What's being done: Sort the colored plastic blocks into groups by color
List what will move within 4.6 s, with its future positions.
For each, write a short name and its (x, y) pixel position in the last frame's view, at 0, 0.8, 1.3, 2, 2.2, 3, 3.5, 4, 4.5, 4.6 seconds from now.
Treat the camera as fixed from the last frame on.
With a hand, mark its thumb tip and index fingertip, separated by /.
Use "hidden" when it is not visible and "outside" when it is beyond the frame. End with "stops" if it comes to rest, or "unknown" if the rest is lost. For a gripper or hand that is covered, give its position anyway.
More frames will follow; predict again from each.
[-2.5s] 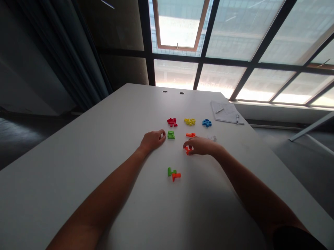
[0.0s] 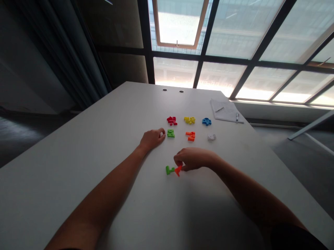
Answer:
orange T-shaped plastic block: (178, 170) (183, 138) (186, 135) stops
right hand: (184, 168)/(181, 167) (185, 138)/(183, 137) (186, 138)/(185, 132) (190, 137)/(185, 131) (190, 138)/(186, 130) (190, 139)/(187, 134) (189, 138)/(188, 135) (190, 139)/(188, 135) (178, 160)/(175, 158) (175, 169)/(172, 167)

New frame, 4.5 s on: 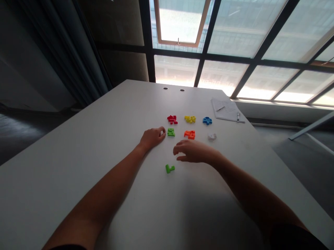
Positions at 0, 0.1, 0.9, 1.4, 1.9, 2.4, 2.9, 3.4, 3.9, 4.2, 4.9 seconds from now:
green plastic block: (170, 169) (169, 168) (167, 143) (167, 136) stops
left hand: (165, 134)/(164, 133) (165, 134)/(164, 133) (163, 132)/(163, 132) (165, 133)/(163, 133) (167, 138)/(164, 137) (168, 139)/(163, 137) (162, 153)/(156, 158) (166, 165)/(160, 168) (173, 183)/(177, 157) stops
right hand: (178, 159)/(175, 156) (175, 167)/(172, 166) (171, 145)/(169, 145) (170, 143)/(168, 138) (174, 142)/(174, 137) (174, 142)/(174, 137) (188, 161)/(184, 158) (184, 173)/(181, 156) (180, 183)/(181, 156) (178, 186)/(180, 159) (179, 182)/(180, 158)

